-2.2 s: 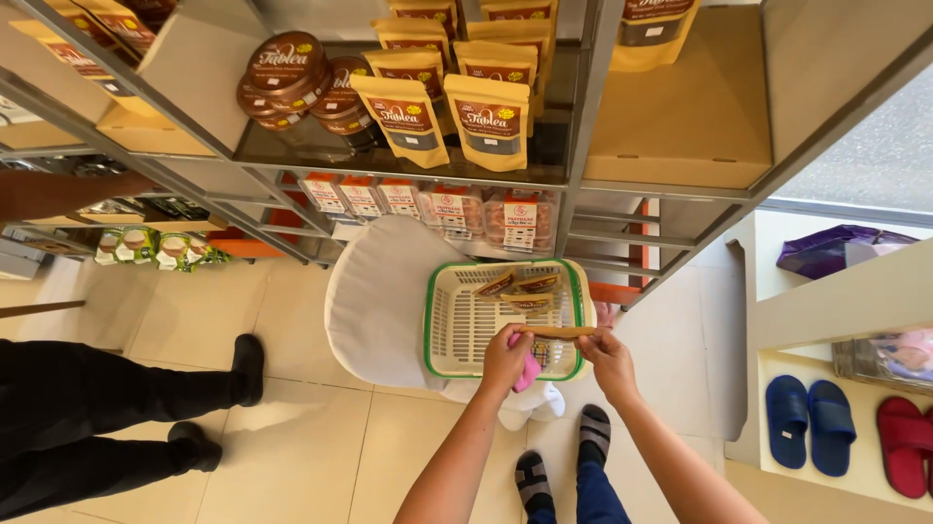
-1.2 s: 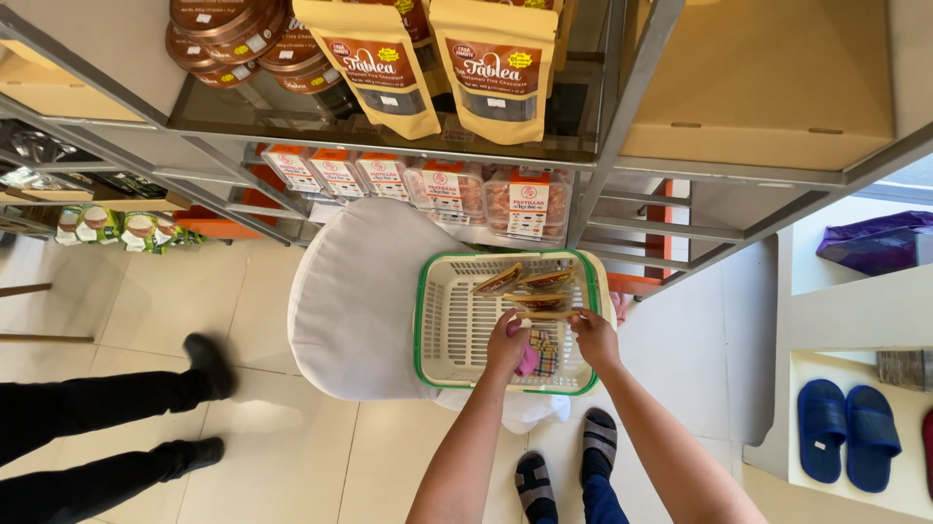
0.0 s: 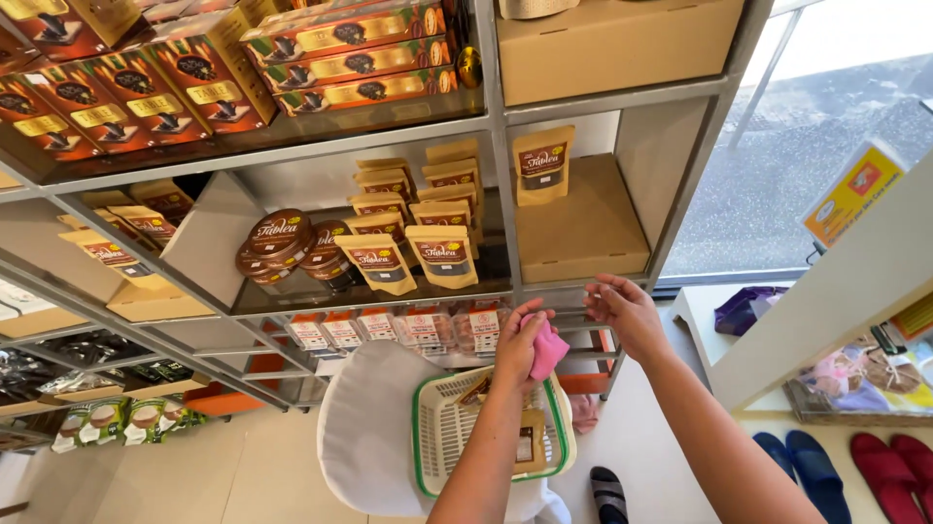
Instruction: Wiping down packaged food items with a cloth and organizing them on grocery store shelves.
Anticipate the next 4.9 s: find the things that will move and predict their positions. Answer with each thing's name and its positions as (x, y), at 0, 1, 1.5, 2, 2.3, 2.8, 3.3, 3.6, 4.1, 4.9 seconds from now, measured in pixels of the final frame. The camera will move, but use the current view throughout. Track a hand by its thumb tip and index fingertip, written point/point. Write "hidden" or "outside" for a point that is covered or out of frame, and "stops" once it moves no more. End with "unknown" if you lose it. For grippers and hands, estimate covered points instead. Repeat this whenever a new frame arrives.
tan Tablea chocolate pouch: (528, 441) (528, 441) (528, 441) (528, 441) (528, 441) (528, 441) (528, 441) (528, 441) (514, 426) (515, 386)
tan Tablea chocolate pouch: (542, 166) (531, 173) (570, 206) (552, 360) (507, 401) (479, 419) (475, 411) (474, 406) (463, 399) (463, 399)
pink cloth: (545, 349) (556, 245) (560, 263) (515, 383) (488, 439) (468, 451) (468, 444) (472, 446) (474, 449) (476, 454)
plaid cloth: (486, 439) (486, 439) (486, 439) (486, 439) (486, 439) (486, 439) (486, 439) (486, 439) (486, 439) (507, 429)
left hand: (540, 316)/(539, 302) (554, 221)/(545, 206) (561, 233)/(553, 219) (509, 342)/(509, 334) (479, 401)/(479, 396) (454, 417)/(457, 417) (455, 413)/(458, 413) (458, 416)/(447, 411) (473, 425)/(475, 418) (517, 448)/(515, 446)
right hand: (606, 287)/(599, 279) (555, 136)/(560, 142) (603, 157)/(602, 155) (570, 325)/(569, 323) (525, 393)/(523, 391) (492, 408)/(491, 405) (488, 402)/(486, 399) (495, 402)/(494, 392) (529, 436)/(538, 417) (537, 395)/(539, 391)

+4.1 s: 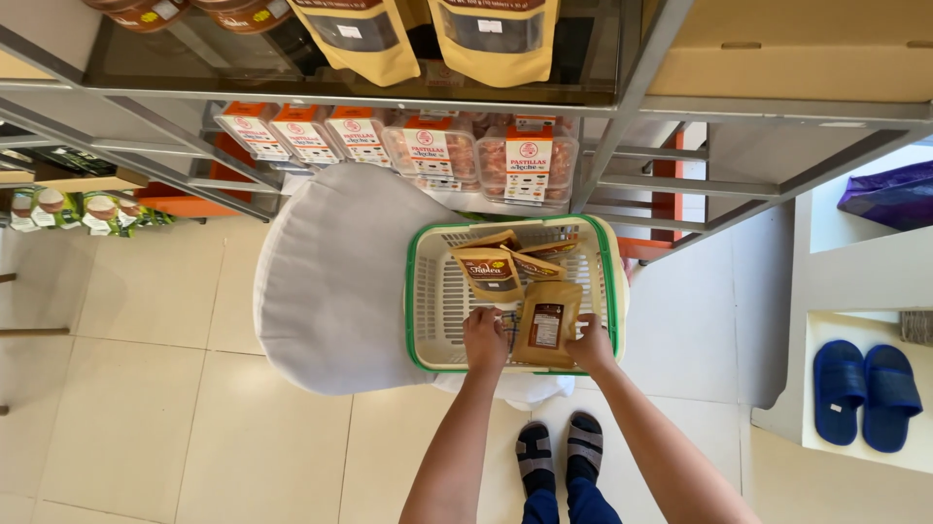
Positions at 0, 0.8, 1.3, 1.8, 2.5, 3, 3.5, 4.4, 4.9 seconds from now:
tan Tablea chocolate pouch: (548, 323) (563, 277) (581, 268) (561, 284) stops
plaid cloth: (509, 329) (539, 327) (548, 323) (618, 343) (691, 454) (824, 426) (869, 157) (789, 18) (774, 40)
left hand: (497, 322)/(500, 313) (548, 353)/(544, 346) (577, 347)/(549, 335) (594, 342)/(612, 345) (663, 517)/(665, 482) (757, 463)/(745, 385) (805, 167)/(785, 151) (803, 63)/(806, 3) (744, 94)/(793, 44)
right hand: (566, 339)/(582, 317) (590, 295)/(594, 289) (614, 292)/(619, 279) (637, 340)/(638, 333) (669, 430)/(664, 408) (777, 409)/(768, 378) (876, 200)/(862, 183) (931, 120)/(893, 98) (869, 146)/(854, 125)

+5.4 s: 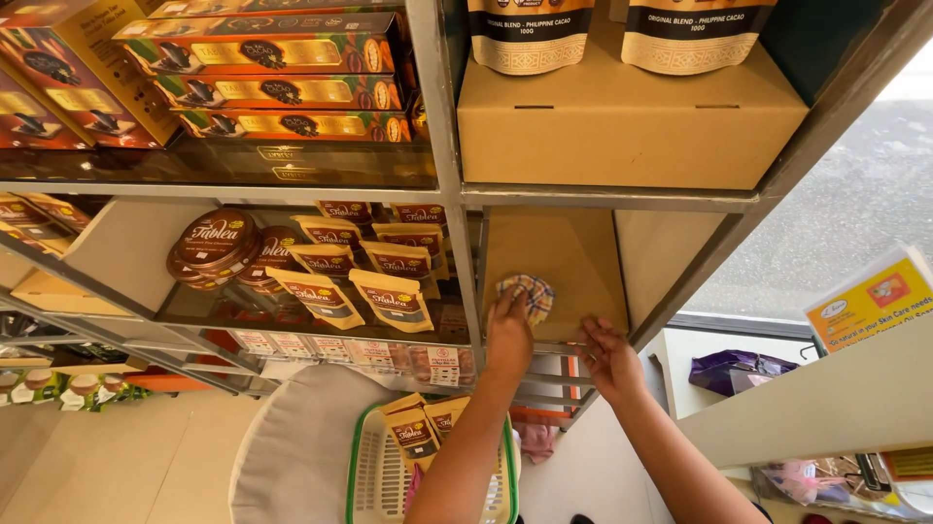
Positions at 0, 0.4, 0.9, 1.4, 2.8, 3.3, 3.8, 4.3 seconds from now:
plaid cloth: (526, 298) (556, 288) (564, 273) (552, 249) (582, 258) (566, 305) (549, 309) (554, 310)
left hand: (519, 318)/(524, 294) (556, 309)/(560, 286) (548, 287)/(561, 266) (541, 257)/(554, 243) (578, 281)/(592, 265) (557, 322)/(572, 303) (536, 332)/(545, 304) (538, 332)/(548, 302)
right hand: (601, 334)/(602, 319) (603, 340)/(597, 329) (616, 327)/(602, 311) (612, 331)/(598, 317) (627, 336)/(610, 323) (626, 342)/(614, 337) (626, 338)/(613, 332) (595, 339)/(590, 337)

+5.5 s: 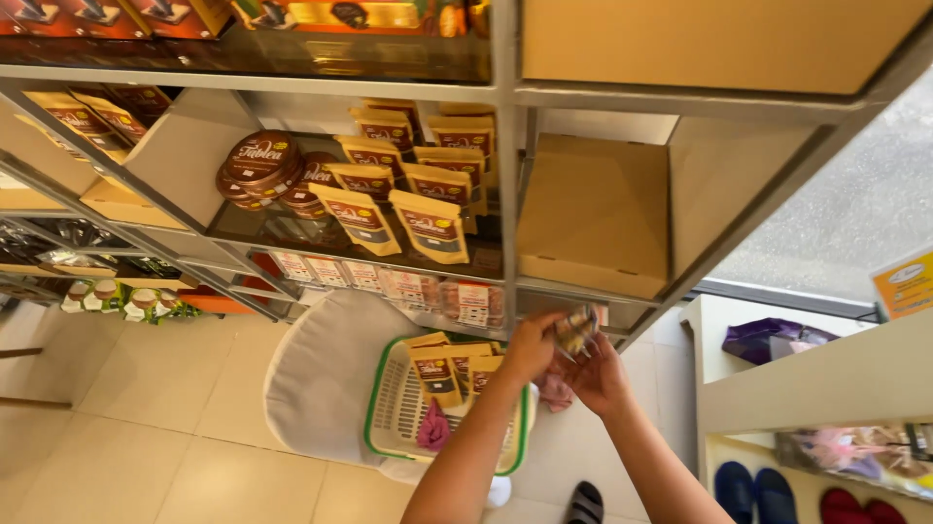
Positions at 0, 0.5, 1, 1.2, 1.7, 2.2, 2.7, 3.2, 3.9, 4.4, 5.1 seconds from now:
tan Tablea chocolate pouch: (485, 376) (485, 376) (485, 376) (484, 392) (477, 381) (495, 389) (469, 452) (463, 499) (580, 488) (673, 450) (711, 418)
pink cloth: (433, 426) (433, 426) (433, 426) (433, 426) (439, 413) (451, 423) (422, 403) (446, 465) (567, 400) (703, 498) (699, 498)
plaid cloth: (574, 332) (461, 434) (459, 445) (475, 445) (480, 435) stops
left hand: (551, 333)/(567, 314) (453, 437)/(455, 416) (451, 449)/(458, 430) (455, 448)/(465, 426) (450, 436)/(450, 413) (445, 420)/(448, 418) (424, 409)/(424, 382) (439, 486)/(454, 456) (565, 432)/(575, 387) (671, 493)/(700, 478) (666, 516)/(691, 497)
right hand: (598, 333)/(576, 331) (475, 426)/(471, 423) (504, 416)/(503, 412) (505, 405)/(513, 401) (506, 384)/(509, 382) (531, 402)/(531, 401) (529, 448)/(526, 446) (533, 468)/(526, 466) (630, 449)/(621, 445) (718, 423)/(710, 416) (758, 404)/(750, 396)

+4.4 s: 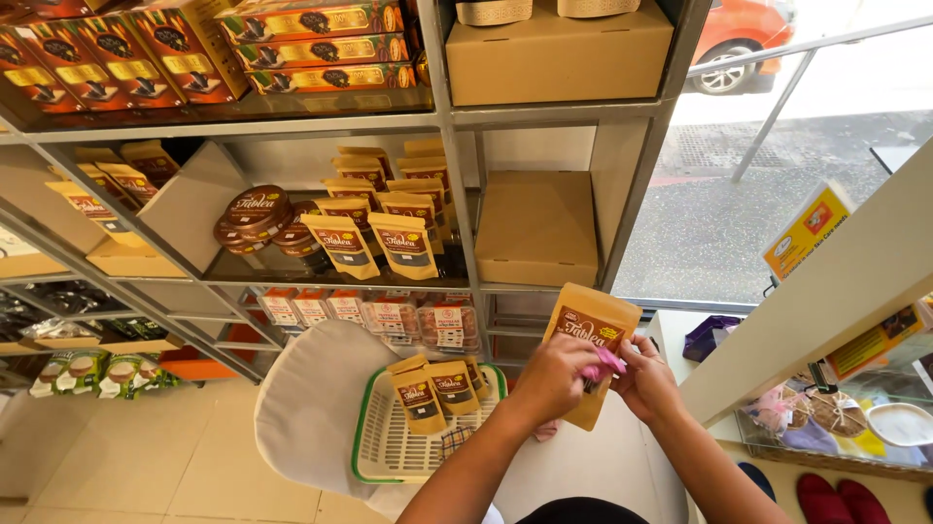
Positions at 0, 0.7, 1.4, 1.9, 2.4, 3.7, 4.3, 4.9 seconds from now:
tan Tablea chocolate pouch: (589, 351) (614, 324) (567, 312) (563, 329) (570, 355) (541, 309) (519, 288) (502, 294)
pink cloth: (604, 364) (604, 370) (527, 364) (507, 359) (551, 374) (511, 398) (488, 390) (478, 387)
left hand: (585, 370)/(602, 354) (585, 391)/(600, 372) (511, 380)/(523, 363) (494, 349)/(504, 334) (537, 396)/(550, 375) (499, 369)/(508, 353) (485, 364)/(488, 351) (474, 351)/(484, 352)
right hand: (626, 339)/(621, 336) (653, 321)/(647, 318) (613, 316)/(604, 308) (609, 321)/(603, 320) (575, 328)/(556, 337) (605, 304)/(596, 306) (572, 296)/(568, 290) (559, 303)/(557, 296)

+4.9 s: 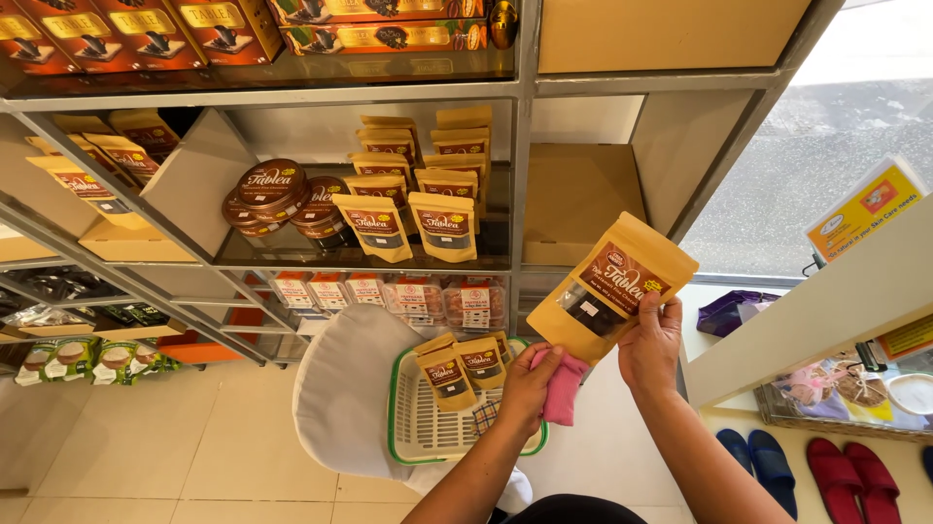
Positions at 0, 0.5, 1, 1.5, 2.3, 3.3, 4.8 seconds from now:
tan Tablea chocolate pouch: (612, 291) (603, 287) (586, 283) (588, 289) (624, 217) (587, 137) hidden
pink cloth: (563, 386) (553, 387) (509, 350) (523, 349) (578, 274) (574, 165) (583, 156)
left hand: (555, 347)/(562, 347) (551, 350)/(553, 352) (520, 315)/(517, 291) (529, 305)/(531, 302) (576, 236)/(573, 235) (568, 125)/(562, 128) (523, 173)/(517, 162)
right hand: (657, 295)/(652, 287) (647, 285)/(642, 278) (622, 286)/(618, 282) (622, 295)/(613, 297) (645, 231)/(636, 229) (612, 118)/(615, 114) (598, 140)/(603, 136)

